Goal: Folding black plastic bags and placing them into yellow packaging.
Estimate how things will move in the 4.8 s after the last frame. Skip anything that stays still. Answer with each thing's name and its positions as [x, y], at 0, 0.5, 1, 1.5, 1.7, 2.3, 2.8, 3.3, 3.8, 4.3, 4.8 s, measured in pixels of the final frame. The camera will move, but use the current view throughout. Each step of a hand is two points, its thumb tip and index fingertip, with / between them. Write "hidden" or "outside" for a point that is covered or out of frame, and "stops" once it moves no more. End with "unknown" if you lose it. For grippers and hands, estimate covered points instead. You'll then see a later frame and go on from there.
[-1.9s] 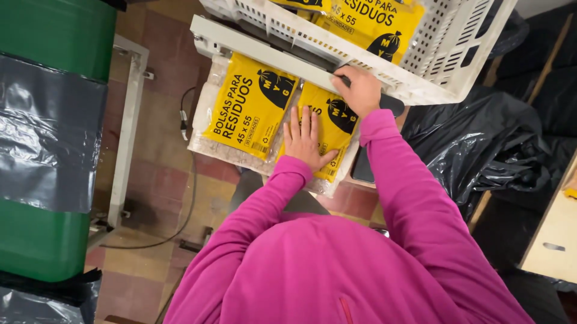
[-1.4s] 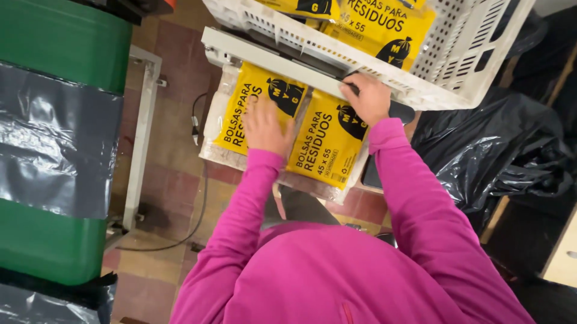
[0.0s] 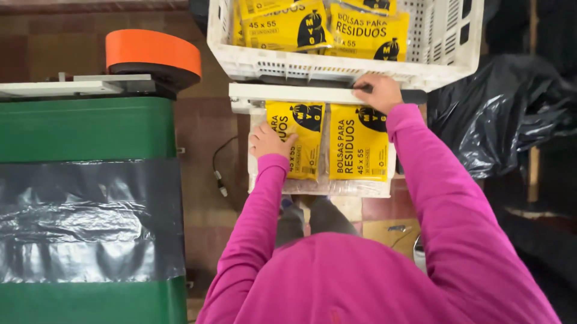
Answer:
yellow trash bag packet: [294, 140] [299, 141] [292, 164] [279, 174] [284, 178] hidden hidden hidden hidden hidden hidden
yellow trash bag packet: [359, 142] [357, 141] [363, 160] [336, 165] [302, 183] hidden hidden hidden hidden hidden hidden
white heat sealer arm with black grip: [325, 95] [339, 91] stops
left hand: [295, 137]/[265, 126] [288, 139]/[274, 135] [283, 164]/[270, 154] [267, 172]/[261, 167] [291, 178]/[272, 166] [260, 221]/[233, 212] outside outside outside outside outside
right hand: [354, 94]/[356, 88] [378, 135]/[390, 129] [381, 157]/[379, 146] [356, 158]/[351, 154] [317, 177]/[324, 154] unknown

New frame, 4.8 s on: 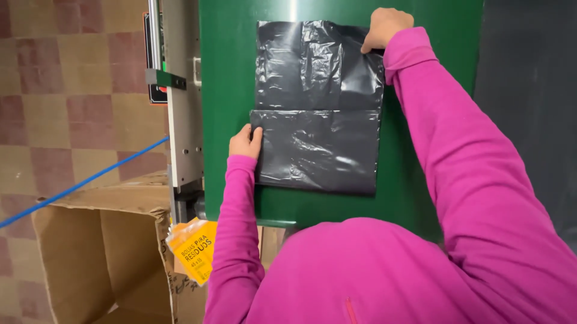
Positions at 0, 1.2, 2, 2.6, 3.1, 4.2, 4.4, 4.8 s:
stack of black plastic bags: [317, 108] [308, 160] [334, 173] [325, 176] stops
stack of black plastic bags: [534, 99] [534, 99] [534, 99] [529, 148] [515, 127] [514, 167] [527, 176] [515, 177]
left hand: [260, 128]/[254, 132] [284, 181]/[274, 141] [305, 145]/[292, 142] [467, 242]/[489, 240] [455, 125]/[453, 119] [429, 134]/[419, 135] [472, 141]/[473, 124] [480, 193]/[487, 154]
right hand: [366, 54]/[379, 26] [353, 151]/[380, 127] [368, 210]/[361, 207] [478, 256]/[485, 243] outside outside [539, 206]/[568, 185] [510, 175]/[548, 148]

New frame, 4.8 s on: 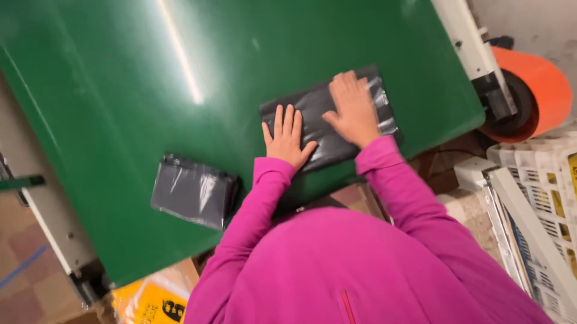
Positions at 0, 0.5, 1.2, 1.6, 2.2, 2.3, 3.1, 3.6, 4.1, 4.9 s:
stack of black plastic bags: [326, 121] [342, 134] [310, 164] [294, 136] [293, 133] [292, 140] [328, 202] [285, 198] [276, 187] hidden
yellow trash bag packet: [160, 306] [160, 306] [160, 306] [175, 307] [181, 291] [180, 296] [265, 114] [254, 115] [255, 110] [283, 136]
left hand: [315, 146]/[297, 114] [327, 149]/[329, 153] [300, 166]/[287, 156] [179, 296]/[177, 295] [163, 302]/[166, 300] [152, 314]/[156, 309] [290, 146]/[284, 140] [291, 151]/[286, 144] [249, 167]/[241, 164] [165, 188]/[137, 181]
right hand: [320, 122]/[329, 89] [340, 183]/[333, 174] [329, 130]/[333, 111] [309, 131]/[317, 127] [306, 129]/[312, 126] [306, 134]/[312, 130] [359, 182]/[355, 168] [309, 173]/[312, 164] [298, 132]/[301, 138] [308, 148]/[315, 141]

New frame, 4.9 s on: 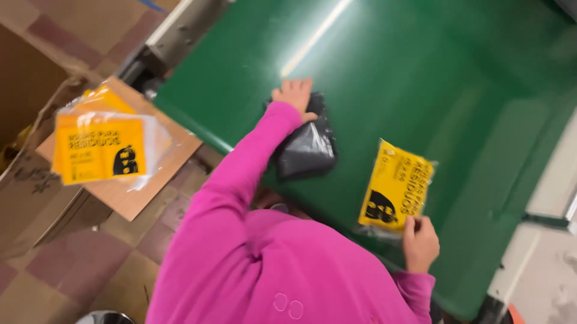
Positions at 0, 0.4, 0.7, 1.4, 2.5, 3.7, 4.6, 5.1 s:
stack of black plastic bags: [305, 140] [302, 140] [314, 152] [315, 165] [296, 175] hidden hidden hidden
yellow trash bag packet: [397, 189] [397, 193] [397, 193] [397, 193] [397, 193] [397, 193] [401, 188] [412, 187]
yellow trash bag packet: [104, 148] [104, 148] [104, 146] [104, 142] [325, 101] [419, 143] [389, 183] [402, 184]
left hand: [318, 115]/[316, 89] [248, 120]/[247, 116] [149, 148]/[137, 143] [96, 133]/[103, 136] [326, 146]/[327, 140] [356, 138]/[362, 129] [408, 226]/[429, 189] [402, 216]/[421, 183]
right hand: [409, 217]/[415, 219] [330, 142]/[338, 143] [316, 160]/[336, 150] [324, 175]/[327, 171] [314, 179]/[320, 172] [457, 185]/[450, 190] [399, 231]/[403, 233] [427, 226]/[427, 228]

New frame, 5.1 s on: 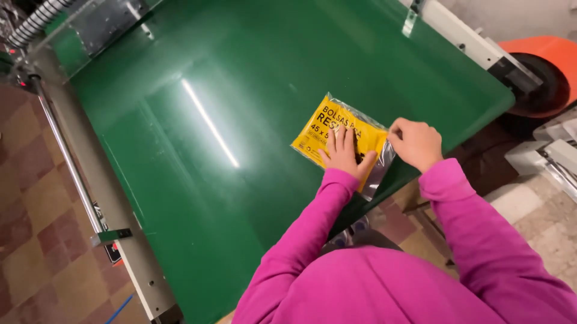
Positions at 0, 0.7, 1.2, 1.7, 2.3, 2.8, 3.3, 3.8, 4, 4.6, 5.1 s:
yellow trash bag packet: [350, 133] [516, 229] [568, 296] outside outside outside outside outside stops
yellow trash bag packet: [343, 144] [500, 261] [537, 259] [548, 234] [558, 225] outside outside outside stops
left hand: [374, 154]/[347, 126] [505, 241]/[518, 225] [545, 211]/[539, 212] [564, 187]/[550, 184] [576, 177]/[562, 174] outside outside outside outside outside outside/[576, 200]
right hand: [389, 137]/[392, 135] outside outside outside outside outside outside outside outside stops

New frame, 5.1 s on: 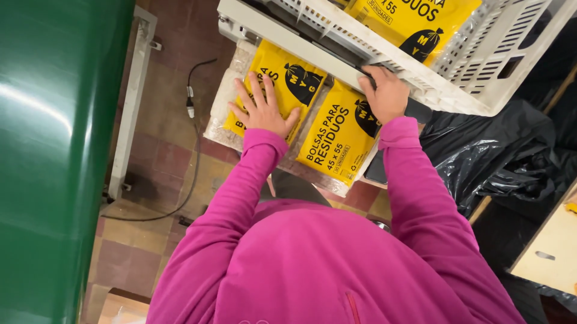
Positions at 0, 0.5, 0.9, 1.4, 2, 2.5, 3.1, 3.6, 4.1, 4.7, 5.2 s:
white heat sealer arm with black grip: [323, 61] [324, 60] [326, 59] [325, 59] [325, 58] [326, 58] [333, 71] stops
yellow trash bag packet: [341, 135] [341, 135] [341, 135] [341, 135] [341, 135] [341, 135] [341, 135] [340, 132] [312, 152] [272, 133] hidden
yellow trash bag packet: [273, 95] [276, 94] [277, 94] [277, 94] [277, 93] [276, 91] [279, 103] [281, 102] [253, 112] [256, 71] hidden
left hand: [298, 107]/[263, 75] [297, 107]/[263, 75] [297, 107]/[263, 75] [297, 107]/[263, 75] [297, 108]/[263, 74] [297, 107]/[263, 73] [283, 104]/[246, 67] [274, 96]/[258, 80] [245, 106]/[238, 95] [234, 124]/[216, 80] [134, 224]/[103, 219]
right hand: [361, 77]/[365, 69] [361, 78]/[365, 68] [362, 77]/[366, 69] [362, 78]/[366, 69] [362, 77]/[366, 71] [362, 76]/[366, 71] [381, 76]/[378, 73] [358, 128]/[374, 131] [331, 155]/[339, 143] [296, 120]/[294, 101] outside

